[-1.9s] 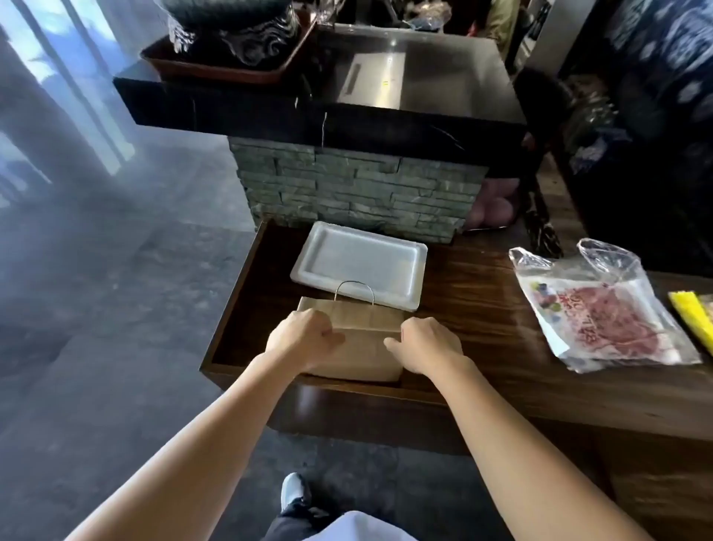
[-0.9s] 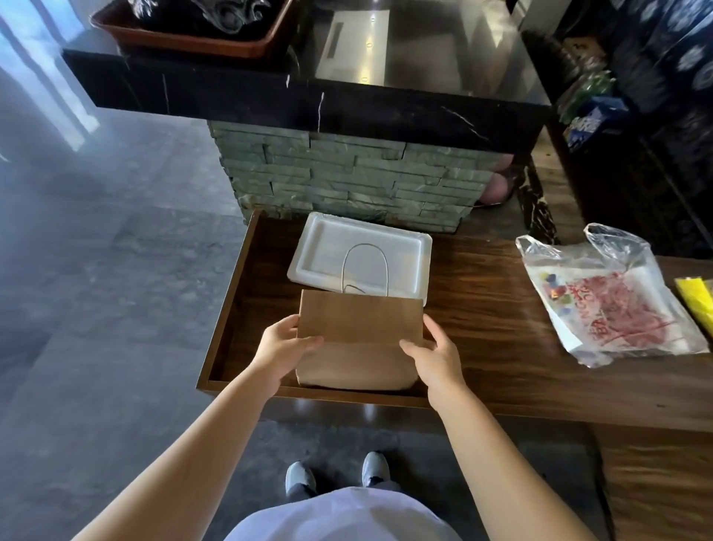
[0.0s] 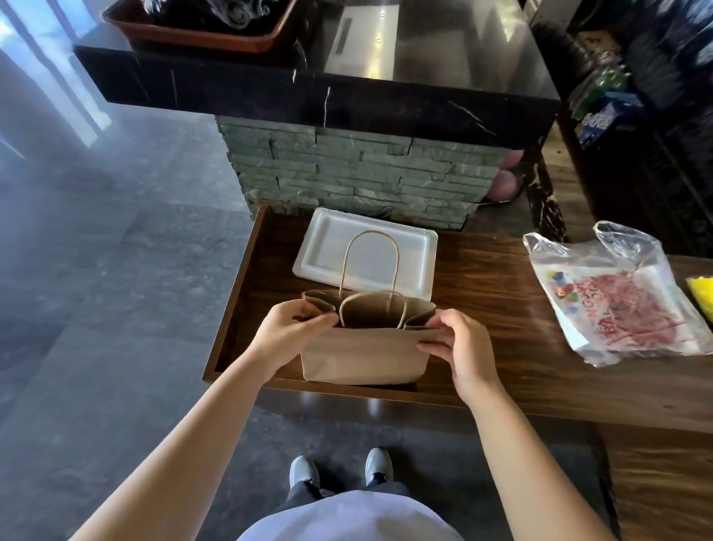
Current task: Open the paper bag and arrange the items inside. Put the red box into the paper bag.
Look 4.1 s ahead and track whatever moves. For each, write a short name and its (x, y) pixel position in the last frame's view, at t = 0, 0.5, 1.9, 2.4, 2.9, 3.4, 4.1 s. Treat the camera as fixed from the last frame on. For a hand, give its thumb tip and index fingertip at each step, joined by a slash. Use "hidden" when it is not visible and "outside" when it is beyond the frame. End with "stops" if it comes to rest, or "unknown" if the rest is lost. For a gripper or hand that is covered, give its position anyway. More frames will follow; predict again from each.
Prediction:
brown paper bag: (365, 340) (363, 341) (373, 325) (370, 325) (369, 334) (372, 330) (382, 343)
red box with barcode: hidden hidden (351, 327) (349, 327) (348, 327) (362, 315) (372, 327)
left hand: (334, 311)/(333, 319) (314, 361)/(314, 279) unknown
right hand: (442, 316)/(425, 326) (384, 353)/(382, 306) (408, 343)/(404, 339) (365, 329)/(362, 315) (363, 333)/(364, 320) (373, 329)/(379, 315) (388, 341)/(388, 331)

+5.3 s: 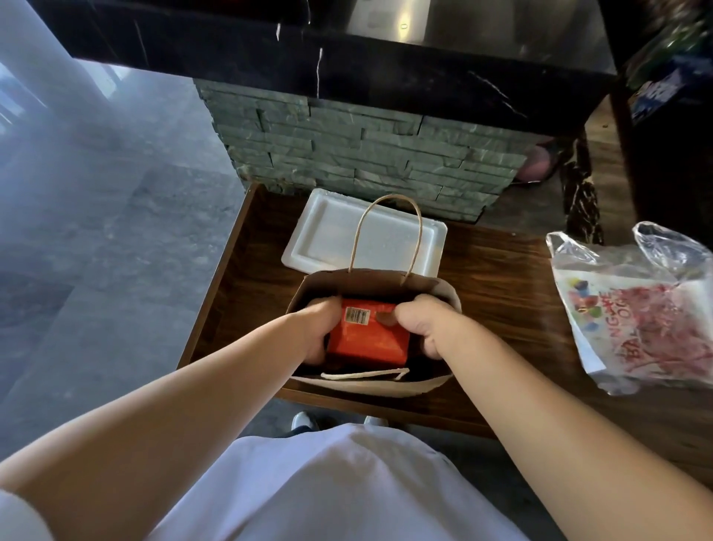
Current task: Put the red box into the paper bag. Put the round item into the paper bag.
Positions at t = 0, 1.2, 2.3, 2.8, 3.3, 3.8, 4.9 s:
brown paper bag: (373, 332) (393, 334) (388, 334) (386, 331) (384, 336) (390, 331) (399, 338)
red box with barcode: (368, 331) (369, 332) (356, 362) hidden hidden hidden hidden
red box with barcode: hidden (409, 335) (407, 334) (375, 337) (354, 349) (373, 348) hidden
left hand: (348, 292)/(359, 316) (368, 339)/(366, 337) (351, 346)/(345, 351) (366, 301)/(368, 316) (355, 307)/(356, 322) (368, 307)/(363, 313) (406, 343)/(405, 346)
right hand: (374, 318)/(387, 315) (413, 347)/(439, 298) (422, 331)/(430, 291) (396, 332)/(392, 326) (371, 328)/(374, 331) (406, 330)/(409, 323) (454, 330)/(442, 317)

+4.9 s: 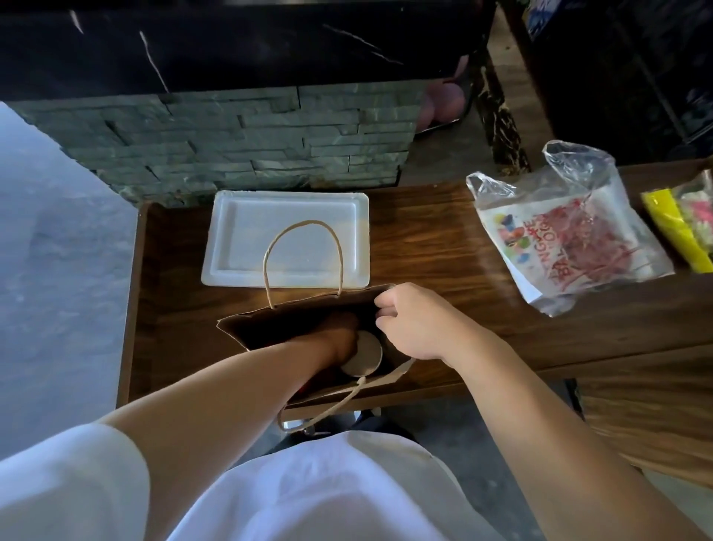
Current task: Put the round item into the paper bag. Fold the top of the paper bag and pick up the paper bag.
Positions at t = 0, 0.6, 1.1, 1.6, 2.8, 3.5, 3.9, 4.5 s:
brown paper bag: (323, 344) (314, 347) (308, 349) (312, 359) (314, 358) (317, 362) (314, 362) (320, 362)
round tan container: (362, 354) (361, 359) (347, 359) (347, 359) hidden hidden hidden hidden
left hand: (349, 332)/(351, 334) (345, 337)/(349, 336) (157, 376)/(184, 358) (250, 387)/(253, 350) (293, 383)/(290, 359) (264, 383)/(269, 364) (278, 383)/(279, 363) (270, 385)/(275, 365)
right hand: (380, 315)/(368, 303) (373, 320)/(364, 299) (450, 376)/(438, 320) (370, 373)/(362, 351) (339, 364)/(344, 342) (377, 366)/(367, 354) (327, 366)/(314, 366) (363, 365)/(358, 344)

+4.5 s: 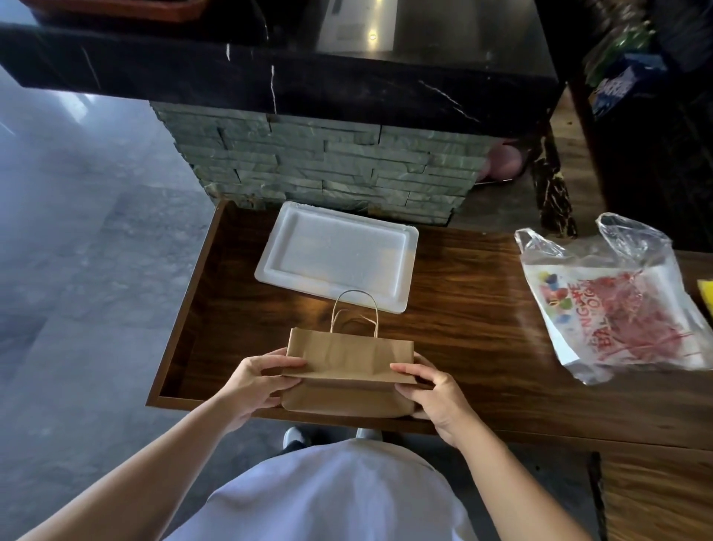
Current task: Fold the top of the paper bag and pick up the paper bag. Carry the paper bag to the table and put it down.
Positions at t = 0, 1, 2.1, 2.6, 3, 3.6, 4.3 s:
brown paper bag: (350, 371) (203, 423) hidden hidden hidden hidden hidden
left hand: (300, 382)/(308, 364) (155, 467)/(148, 438) unknown
right hand: (390, 384)/(389, 362) (247, 412)/(235, 378) unknown

